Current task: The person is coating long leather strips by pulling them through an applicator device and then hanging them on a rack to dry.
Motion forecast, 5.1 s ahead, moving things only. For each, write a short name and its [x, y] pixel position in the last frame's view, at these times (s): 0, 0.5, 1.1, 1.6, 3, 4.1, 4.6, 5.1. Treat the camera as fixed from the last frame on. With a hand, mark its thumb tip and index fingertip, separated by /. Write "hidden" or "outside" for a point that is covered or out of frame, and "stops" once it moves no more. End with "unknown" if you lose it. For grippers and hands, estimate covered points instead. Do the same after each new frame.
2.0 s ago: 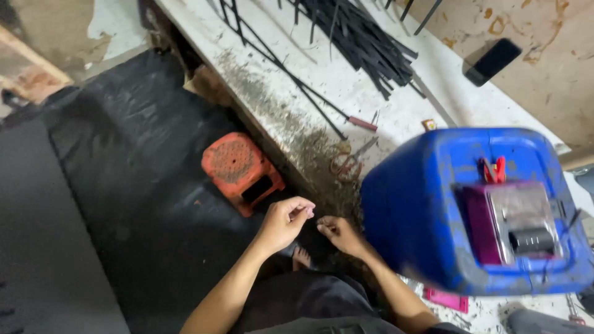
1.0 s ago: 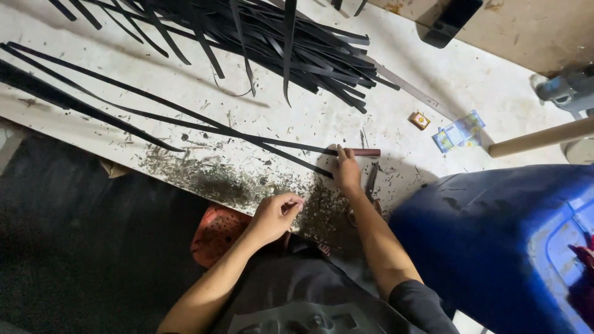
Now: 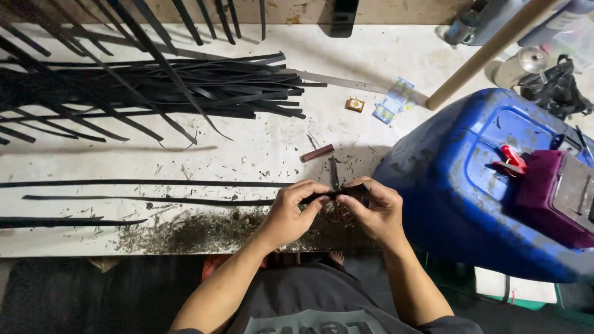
long black leather strip: [200, 201] [213, 221] [322, 158] [307, 165] [377, 197] [493, 118] [491, 125] [472, 134]
left hand: [326, 196]/[334, 191] [344, 204]/[350, 193] [321, 180]/[337, 160] [321, 182]/[328, 170] outside outside outside outside
right hand: [337, 197]/[344, 188] [365, 190]/[365, 190] [358, 212]/[355, 214] [354, 212]/[355, 214] outside outside outside outside

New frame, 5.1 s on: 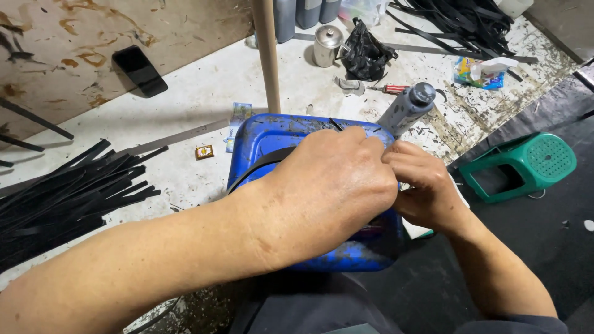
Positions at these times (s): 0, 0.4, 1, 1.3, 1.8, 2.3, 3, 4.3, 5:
long black leather strip: [260, 162] [237, 184] [217, 183] [231, 180] [236, 180] [237, 178] [237, 180] [237, 187] [241, 183]
left hand: [365, 189]/[361, 202] [335, 191]/[329, 191] [306, 195]/[315, 187] [322, 191]/[330, 192] [347, 188]/[350, 187] [347, 190]/[351, 191] [348, 190]/[355, 186] [347, 185]/[351, 186] [348, 186]/[350, 187]
right hand: [379, 177]/[389, 187] [363, 185]/[364, 180] [360, 189]/[356, 182] [374, 189]/[372, 183] [377, 185]/[375, 180] [395, 187]/[397, 187] [399, 187]/[400, 186] [400, 189]/[403, 191] [390, 190]/[392, 183]

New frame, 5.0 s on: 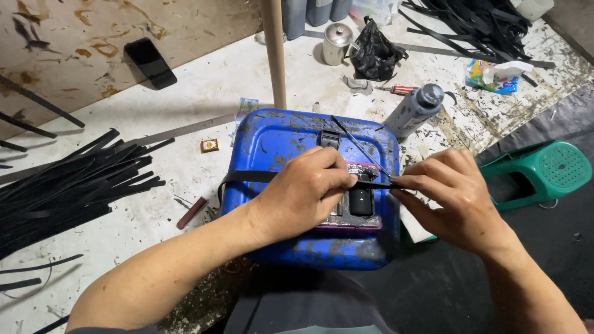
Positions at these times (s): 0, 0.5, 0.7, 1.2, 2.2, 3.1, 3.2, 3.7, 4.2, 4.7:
long black leather strip: [243, 176] [246, 174] [250, 175] [256, 176] [259, 178] [372, 185] [368, 185] [377, 185] stops
right hand: [392, 190]/[394, 184] [406, 193]/[410, 193] [379, 189]/[381, 183] [402, 192]/[407, 193] [391, 193]/[399, 192] [399, 195]/[405, 187] [378, 191]/[381, 184] [398, 197]/[403, 189] [408, 197]/[417, 195] [397, 194]/[405, 192]

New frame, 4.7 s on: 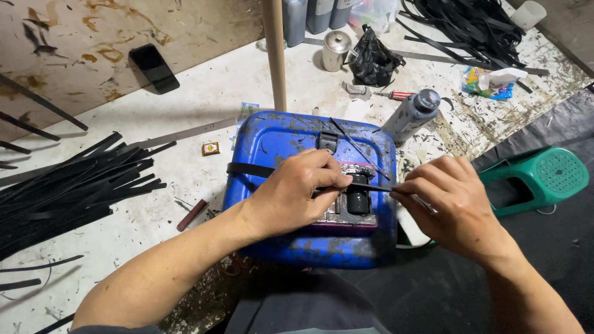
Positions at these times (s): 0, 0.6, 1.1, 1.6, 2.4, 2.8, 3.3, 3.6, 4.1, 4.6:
right hand: [392, 194]/[400, 192] [389, 197]/[395, 193] [373, 190]/[379, 189] [371, 191]/[376, 189] [393, 196]/[398, 194] [371, 190]/[374, 188] [375, 196]/[376, 186] [393, 197]/[399, 195] [373, 191]/[383, 192] [371, 188]/[375, 187]

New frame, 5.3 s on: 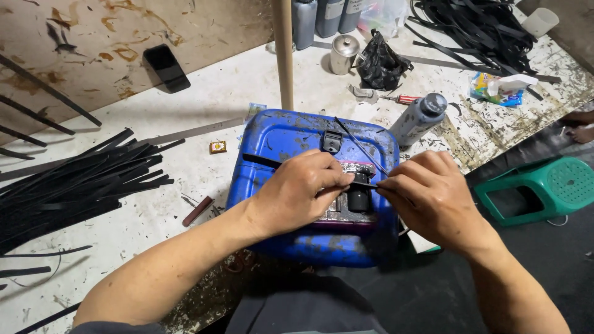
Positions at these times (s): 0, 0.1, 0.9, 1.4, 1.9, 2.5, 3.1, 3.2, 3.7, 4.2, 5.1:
long black leather strip: [367, 186] [375, 187] [372, 186] [375, 188] [379, 187] [407, 188] [421, 186] [422, 185] [421, 181] [441, 196] [328, 306]
left hand: [347, 186]/[352, 183] [345, 186]/[352, 182] [346, 187]/[352, 182] [342, 185]/[349, 180] [335, 188]/[358, 184] [353, 181]/[362, 187] [368, 175]/[377, 179] [368, 174]/[377, 178] [376, 174]/[377, 178] [382, 184]/[393, 187] [297, 309]/[297, 317]
right hand: [378, 189]/[382, 188] [395, 192]/[400, 192] [377, 194]/[379, 181] [390, 193]/[397, 192] [387, 189]/[392, 189] [416, 189]/[424, 186] [433, 185]/[449, 190] [434, 186]/[451, 190] [429, 181]/[452, 189] [450, 201]/[474, 205] [344, 315]/[352, 320]

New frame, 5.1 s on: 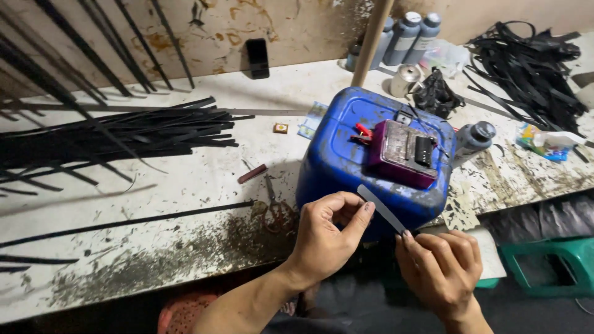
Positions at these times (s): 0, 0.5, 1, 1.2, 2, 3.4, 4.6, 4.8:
long black leather strip: [392, 218] [335, 240] [297, 277] [290, 303] outside outside outside outside
left hand: [373, 205]/[370, 215] [319, 229]/[322, 225] [265, 263]/[265, 259] [233, 289]/[231, 289] outside outside outside outside
right hand: [398, 237]/[405, 240] [351, 249]/[360, 246] [343, 263]/[349, 256] [334, 286]/[339, 279] [304, 315]/[309, 305] outside outside outside

